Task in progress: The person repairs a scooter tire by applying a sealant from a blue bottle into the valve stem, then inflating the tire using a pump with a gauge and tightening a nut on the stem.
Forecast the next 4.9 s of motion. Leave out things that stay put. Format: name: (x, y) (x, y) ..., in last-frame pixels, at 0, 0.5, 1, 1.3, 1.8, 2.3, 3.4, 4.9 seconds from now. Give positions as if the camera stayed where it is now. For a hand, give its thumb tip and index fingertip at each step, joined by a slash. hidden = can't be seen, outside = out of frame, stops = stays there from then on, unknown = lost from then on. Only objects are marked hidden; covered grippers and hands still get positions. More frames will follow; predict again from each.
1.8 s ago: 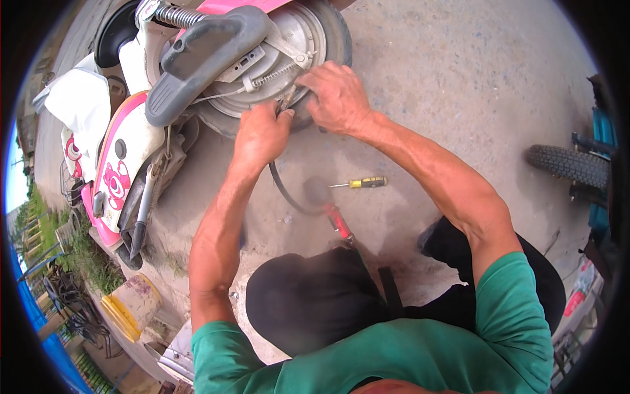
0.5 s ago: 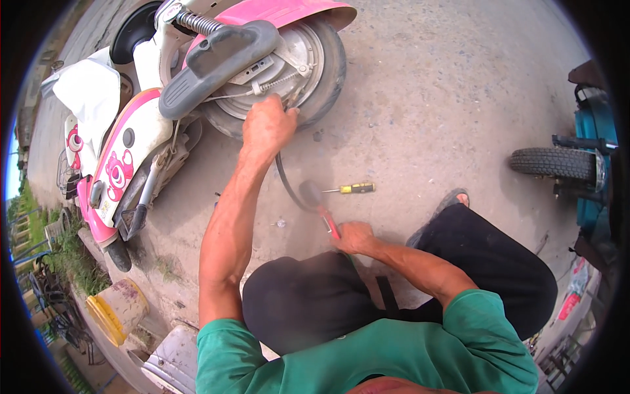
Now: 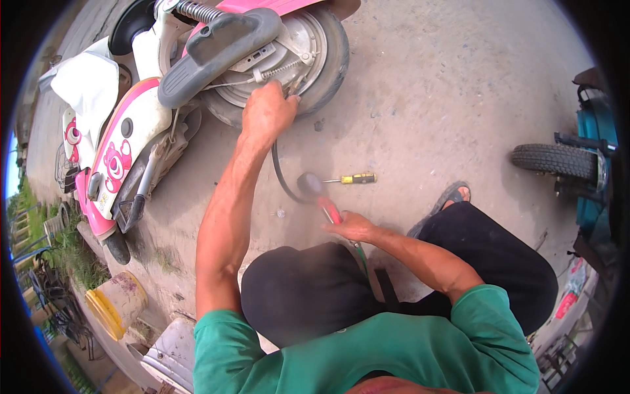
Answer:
red tire inflator with gauge and hose: (326, 206) (327, 205) (329, 205) (333, 210) (355, 203) (354, 203) (355, 203) (387, 165)
left hand: (295, 100)/(277, 99) (296, 99)/(278, 98) (295, 100)/(278, 98) (257, 112)/(250, 114) (320, 123)/(322, 125) (313, 147)/(315, 148) (252, 105)/(247, 114) (332, 88)/(335, 95)
right hand: (325, 230)/(339, 230) (327, 225)/(338, 230) (331, 223)/(343, 230) (337, 230)/(347, 232) (359, 223)/(361, 222) (357, 224)/(363, 223) (359, 224)/(363, 222) (385, 184)/(388, 191)

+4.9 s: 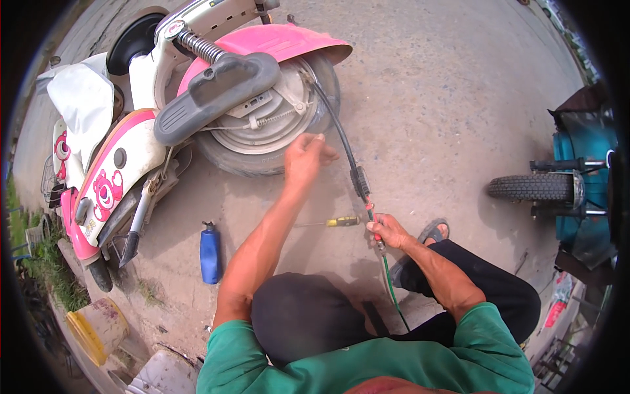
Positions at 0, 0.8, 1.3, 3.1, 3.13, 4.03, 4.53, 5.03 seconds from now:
red tire inflator with gauge and hose: (369, 207) (369, 205) (364, 210) (360, 219) (361, 218) (364, 216) (354, 223) (365, 247)
left hand: (320, 136)/(322, 142) (327, 139)/(328, 144) (359, 191)/(351, 177) (382, 225)/(374, 223) (383, 224)/(375, 223) (387, 221)/(378, 223) (378, 226)/(370, 227) (370, 255)/(357, 252)
right hand: (367, 226)/(370, 231) (368, 223)/(371, 229) (365, 227)/(364, 234) (316, 86)/(327, 80) (316, 87)/(327, 81) (322, 81)/(328, 81) (328, 88)/(342, 89) (386, 138)/(391, 143)

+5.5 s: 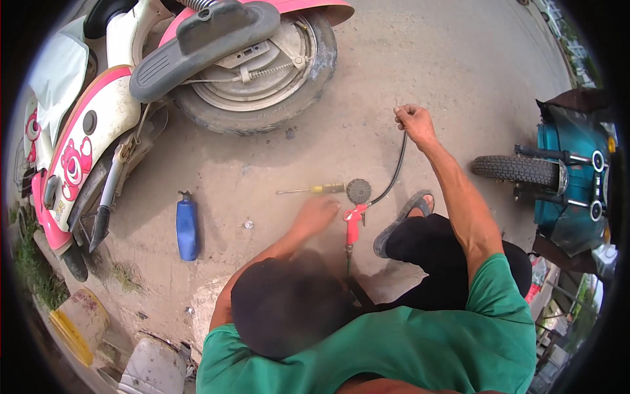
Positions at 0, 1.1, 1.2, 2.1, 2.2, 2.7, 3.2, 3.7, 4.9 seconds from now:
left hand: (337, 206)/(335, 207) (274, 208)/(272, 207) (276, 205)/(274, 204) (295, 199)/(290, 196) (296, 198)/(292, 194) (301, 193)/(300, 190) (303, 209)/(303, 210) (301, 207)/(301, 207) (250, 230)/(249, 225)
right hand: (395, 109)/(397, 115) (320, 175)/(322, 182) (322, 174)/(324, 180) (301, 196)/(308, 201) (302, 195)/(308, 200) (338, 131)/(338, 131) (327, 36)/(327, 33) (319, 33)/(322, 28) (346, 81)/(352, 82)

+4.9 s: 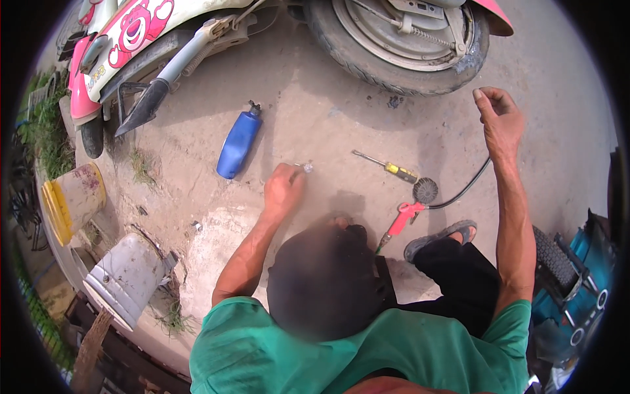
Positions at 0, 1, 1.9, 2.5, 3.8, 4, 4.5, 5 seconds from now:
small metal valve core tool: (300, 165) (361, 161) (370, 159) (467, 87) (469, 33) (469, 31) (470, 39) (465, 40)
small silver nut: (308, 168) (360, 169) (378, 176) (388, 180) stops
left hand: (301, 177)/(302, 170) (346, 167)/(348, 162) (353, 157)/(357, 151) (350, 139)/(350, 129) (344, 144)/(345, 141) (342, 144)/(344, 141) (344, 145)/(345, 141) (471, 67)/(481, 62)
right hand: (477, 92)/(479, 94) (371, 169)/(369, 166) (391, 173)/(393, 160) (469, 100)/(467, 101) (473, 41)/(472, 47) (476, 38)/(473, 46) (475, 36)/(467, 46) (471, 39)/(464, 50)

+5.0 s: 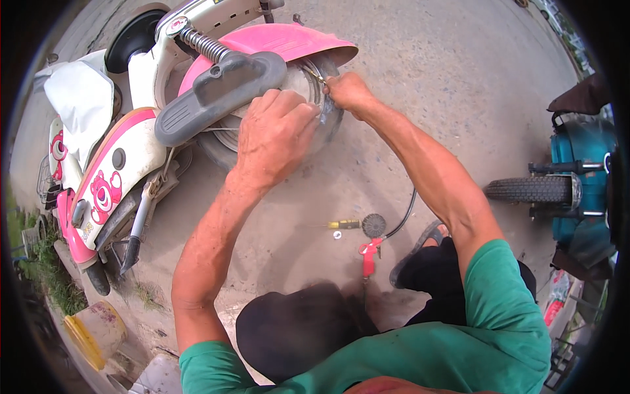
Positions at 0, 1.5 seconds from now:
left hand: (309, 123)/(313, 113) (307, 79)/(309, 78)
right hand: (326, 82)/(330, 94) (313, 91)/(316, 96)

